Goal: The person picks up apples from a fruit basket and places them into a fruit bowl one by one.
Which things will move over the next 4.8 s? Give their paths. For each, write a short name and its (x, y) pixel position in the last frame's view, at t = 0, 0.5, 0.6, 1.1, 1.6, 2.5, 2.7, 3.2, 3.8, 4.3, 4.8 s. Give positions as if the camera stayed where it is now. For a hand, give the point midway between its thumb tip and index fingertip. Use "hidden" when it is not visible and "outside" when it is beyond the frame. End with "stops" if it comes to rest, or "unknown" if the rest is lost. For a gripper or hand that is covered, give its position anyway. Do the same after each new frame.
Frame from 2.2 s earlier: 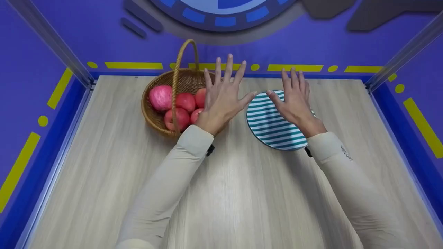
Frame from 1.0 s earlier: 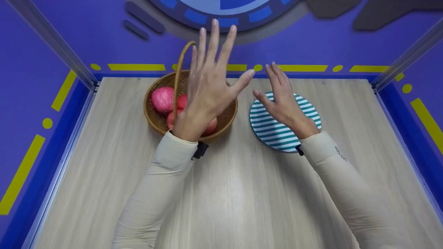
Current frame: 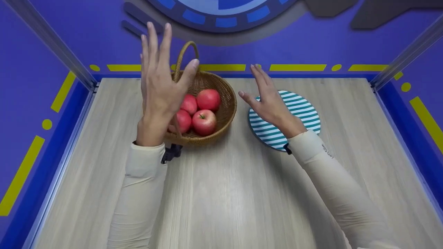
wicker basket with handle: (190, 107) (190, 107) (190, 107) (190, 107) (190, 107) (188, 108) (188, 108) (191, 108) (198, 108) (204, 109) (206, 110)
red-yellow apple: (208, 100) (208, 100) (208, 100) (208, 100) (208, 100) (207, 100) (207, 99) (210, 101) (217, 102) (224, 102) (226, 103)
red-yellow apple: (204, 122) (204, 122) (204, 122) (204, 122) (204, 122) (202, 122) (202, 122) (205, 123) (213, 124) (218, 125) (220, 126)
left hand: (184, 46) (161, 54) (157, 58) (150, 86) (151, 105) (152, 115) (151, 115) (155, 113) (163, 114) (170, 114) (172, 114)

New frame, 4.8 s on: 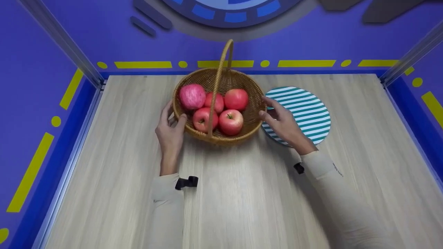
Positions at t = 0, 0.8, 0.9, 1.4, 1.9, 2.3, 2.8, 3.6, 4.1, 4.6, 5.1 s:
red-yellow apple: (236, 99) (236, 99) (236, 99) (236, 99) (236, 99) (236, 99) (237, 100) (238, 100) (239, 100) (239, 97) (239, 91)
right hand: (262, 107) (260, 95) (257, 93) (243, 93) (241, 94) (241, 98) (240, 100) (241, 101) (240, 102) (240, 98) (242, 93)

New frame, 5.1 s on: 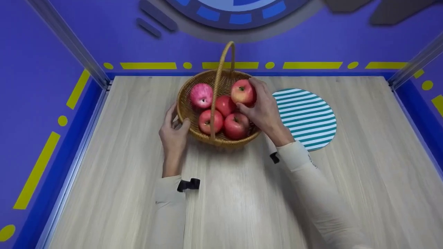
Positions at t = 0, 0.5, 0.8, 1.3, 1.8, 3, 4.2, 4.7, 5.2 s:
red-yellow apple: (243, 92) (254, 89) (261, 89) (271, 86) (287, 82) (297, 85) (297, 96) stops
right hand: (246, 94) (257, 92) (264, 92) (274, 89) (290, 85) (300, 86) (303, 96) stops

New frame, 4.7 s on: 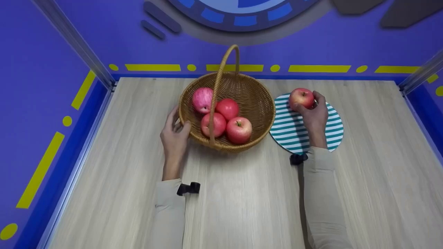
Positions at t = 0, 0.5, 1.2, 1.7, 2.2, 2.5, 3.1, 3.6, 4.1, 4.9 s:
right hand: (307, 101) (306, 102) (311, 96) (307, 90) (298, 89) (290, 91) (272, 100) (258, 108) (248, 115) (239, 125)

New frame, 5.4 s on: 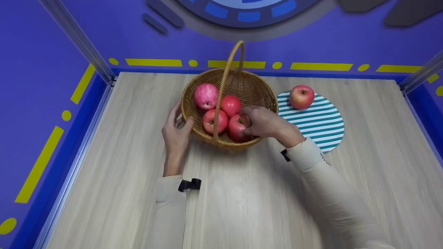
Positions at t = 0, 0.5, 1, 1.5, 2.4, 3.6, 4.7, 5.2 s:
red-yellow apple: (241, 127) (241, 127) (239, 122) (239, 116) (254, 111) (289, 101) (292, 104) (289, 107)
right hand: (241, 126) (241, 126) (240, 124) (241, 118) (255, 113) (291, 103) (294, 104) (291, 108)

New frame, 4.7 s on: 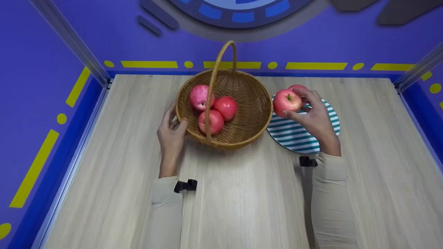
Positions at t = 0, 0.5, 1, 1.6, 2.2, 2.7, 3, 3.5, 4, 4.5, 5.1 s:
red-yellow apple: (287, 103) (284, 107) (282, 109) stops
right hand: (289, 103) (286, 107) (284, 109) (283, 112) (283, 112) (283, 112) (284, 112) (284, 111) (285, 111) (288, 106) (285, 102)

